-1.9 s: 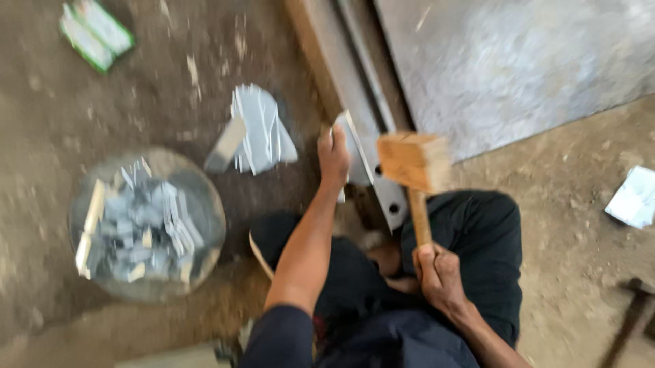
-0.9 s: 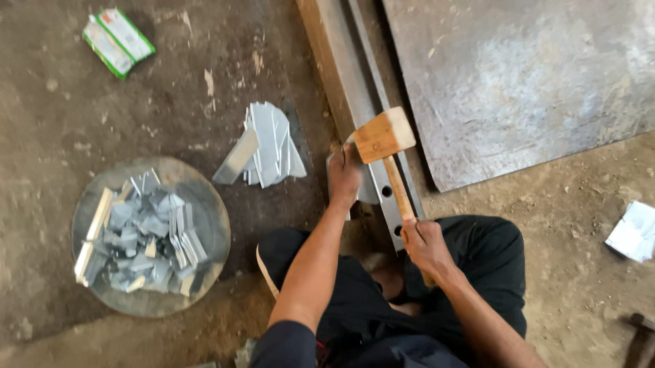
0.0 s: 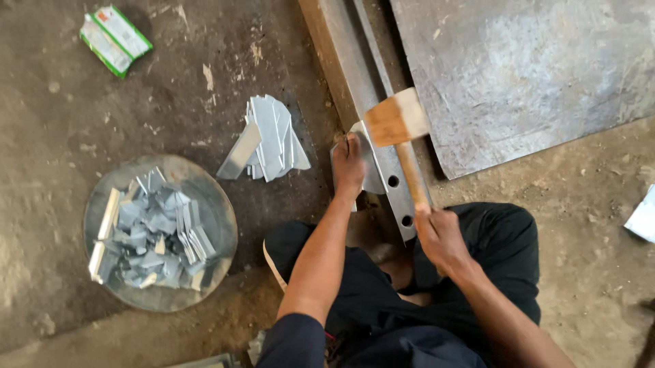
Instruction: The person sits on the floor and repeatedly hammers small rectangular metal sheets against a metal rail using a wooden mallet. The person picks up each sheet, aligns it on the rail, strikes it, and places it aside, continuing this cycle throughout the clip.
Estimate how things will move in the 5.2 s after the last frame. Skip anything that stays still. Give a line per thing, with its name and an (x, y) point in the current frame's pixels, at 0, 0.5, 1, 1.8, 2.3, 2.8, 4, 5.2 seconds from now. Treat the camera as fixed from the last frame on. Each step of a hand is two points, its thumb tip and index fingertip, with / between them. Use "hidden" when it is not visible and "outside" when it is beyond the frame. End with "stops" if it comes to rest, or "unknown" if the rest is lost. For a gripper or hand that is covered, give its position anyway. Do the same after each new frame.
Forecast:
wooden mallet: (397, 119) (401, 159) (406, 183) (426, 164) (431, 165) (426, 165) (385, 130) (401, 125)
small metal sheet: (369, 159) (366, 157) (367, 154) (249, 135) (226, 148) stops
small metal sheet: hidden hidden hidden (350, 181) (351, 182) (363, 163) (366, 157) (366, 152)
left hand: (350, 137)/(358, 145) (353, 138)/(359, 143) (354, 139)/(359, 149) (273, 133)/(257, 115) (350, 178)/(332, 152) (353, 143)/(358, 144) (350, 138)/(357, 151) (351, 136)/(358, 151)
right hand: (418, 210)/(422, 237) (428, 243)/(435, 265) (437, 262)/(439, 280) (436, 236)/(434, 265) (440, 235)/(437, 265) (437, 237)/(434, 265) (411, 217)/(414, 239) (421, 217)/(424, 239)

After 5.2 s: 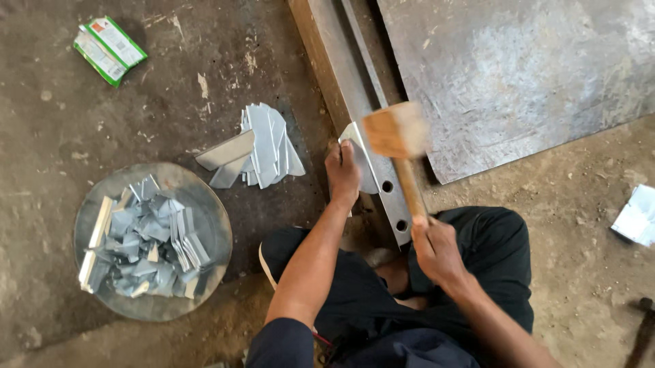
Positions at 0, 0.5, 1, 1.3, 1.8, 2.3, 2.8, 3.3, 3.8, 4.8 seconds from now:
wooden mallet: (394, 131) (398, 164) (407, 167) (410, 168) (416, 168) (415, 168) (438, 183) (400, 141) (385, 110) (390, 126)
small metal sheet: (360, 158) (360, 159) (326, 143) (243, 138) (232, 160) stops
small metal sheet: (356, 204) (356, 204) (356, 204) (356, 204) (363, 198) (373, 169) (359, 161) (360, 157) stops
left hand: (345, 143)/(352, 157) (345, 146)/(353, 156) (324, 142)/(319, 132) (265, 145)/(240, 133) (343, 181)/(329, 156) (347, 144)/(353, 140) (344, 143)/(347, 157) (346, 139)/(352, 149) stops
right hand: (415, 221)/(418, 242) (422, 248)/(424, 268) (421, 243)/(423, 269) (423, 240)/(423, 268) (427, 238)/(425, 268) (429, 242)/(428, 270) (434, 262)/(432, 287) (418, 226)/(416, 250) (406, 200)/(408, 225) (414, 204)/(418, 224)

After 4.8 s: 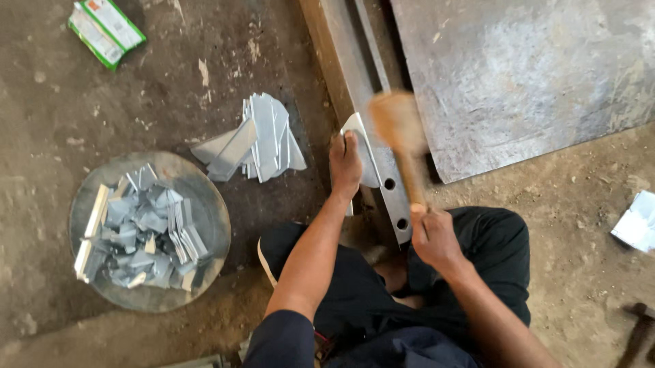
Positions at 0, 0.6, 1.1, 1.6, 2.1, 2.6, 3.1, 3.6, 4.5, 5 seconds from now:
wooden mallet: (396, 124) (401, 151) (399, 181) (409, 164) (415, 164) (415, 164) (437, 176) (391, 148) (394, 102) (384, 106)
small metal sheet: (361, 151) (361, 151) (358, 146) (256, 130) (246, 146) stops
small metal sheet: (350, 209) (350, 209) (350, 209) (350, 209) (361, 197) (366, 172) (365, 161) (362, 155) stops
left hand: (350, 133)/(353, 141) (349, 136)/(355, 141) (349, 137)/(354, 145) (269, 138)/(263, 114) (348, 187)/(332, 160) (348, 143)/(348, 138) (348, 140)/(353, 146) (347, 138)/(355, 140) stops
right hand: (417, 205)/(420, 225) (422, 237)/(425, 257) (432, 257)/(431, 274) (418, 237)/(414, 264) (422, 236)/(419, 265) (422, 237)/(418, 264) (432, 259)/(427, 288) (415, 232)/(416, 257) (409, 198)/(410, 218) (408, 200)/(417, 224)

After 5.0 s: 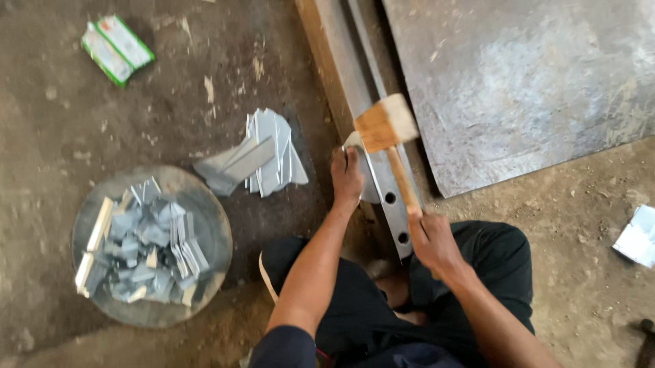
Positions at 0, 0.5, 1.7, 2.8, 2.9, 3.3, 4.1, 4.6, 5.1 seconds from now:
wooden mallet: (385, 124) (388, 156) (419, 170) (434, 151) (443, 152) (479, 149) (531, 106) (578, 68) (473, 175)
small metal sheet: (363, 170) (362, 169) (361, 167) (261, 146) stops
left hand: (351, 150)/(354, 153) (351, 151)/(354, 160) (350, 152)/(353, 154) (289, 240)/(295, 234) (285, 247)/(289, 243) (336, 296)/(373, 288) outside outside outside
right hand: (410, 216)/(419, 240) (422, 239)/(425, 255) (434, 263)/(433, 288) (432, 250)/(436, 269) (438, 249)/(442, 267) (455, 273)/(458, 291) (407, 276)/(414, 281) (607, 231)/(585, 235) (486, 251)/(505, 239)

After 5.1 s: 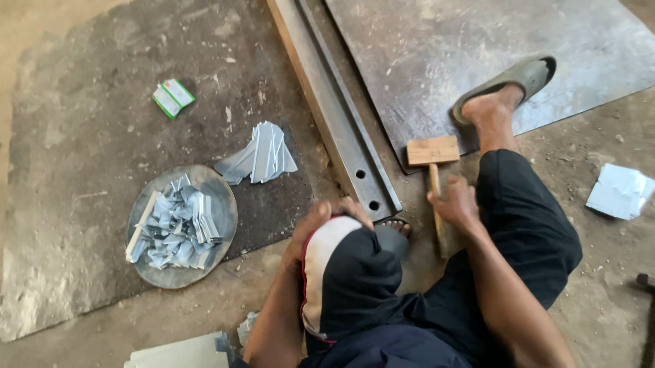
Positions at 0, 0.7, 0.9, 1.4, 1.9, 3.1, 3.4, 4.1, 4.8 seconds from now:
stack of flat metal sheets: (269, 153) (269, 153) (269, 153) (269, 153) (269, 153) (269, 153) (269, 153) (274, 156) (274, 172)
left hand: (321, 203)/(365, 223) (311, 221)/(347, 228) (282, 301)/(331, 303) outside/(310, 367) (231, 274)/(283, 292) (223, 209)/(213, 196) (259, 159)/(226, 135) (285, 140)/(245, 139) (274, 154)/(226, 163)
right hand: (424, 186)/(441, 178) (484, 78)/(481, 77) (465, 21)/(466, 26) (429, 53)/(435, 63) (409, 110)/(414, 126) (307, 164)/(323, 168) (343, 176)/(356, 187) (378, 224)/(392, 236) (387, 242)/(400, 256)

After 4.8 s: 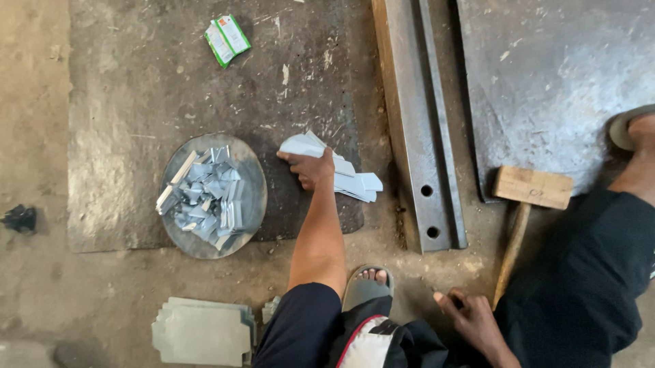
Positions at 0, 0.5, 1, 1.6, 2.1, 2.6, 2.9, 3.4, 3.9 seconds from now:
small metal sheet: (305, 147) (321, 193) (319, 201) (315, 210) (330, 215) (380, 229) (386, 234) (388, 237) (396, 240)
left hand: (330, 149)/(274, 152) (313, 184)/(292, 175) (333, 206)/(320, 188) (320, 202)/(318, 189) (338, 212)/(332, 195) (372, 240)/(369, 222) (381, 245)/(367, 207) (387, 255)/(376, 220) (394, 254)/(386, 219)
right hand: (437, 294)/(448, 312) (428, 287)/(438, 301) (400, 277)/(411, 286) (371, 241)/(381, 245) (376, 238)/(389, 246) (385, 227)/(382, 222) (395, 235)/(388, 232) (404, 244)/(412, 226) (411, 245)/(418, 232)

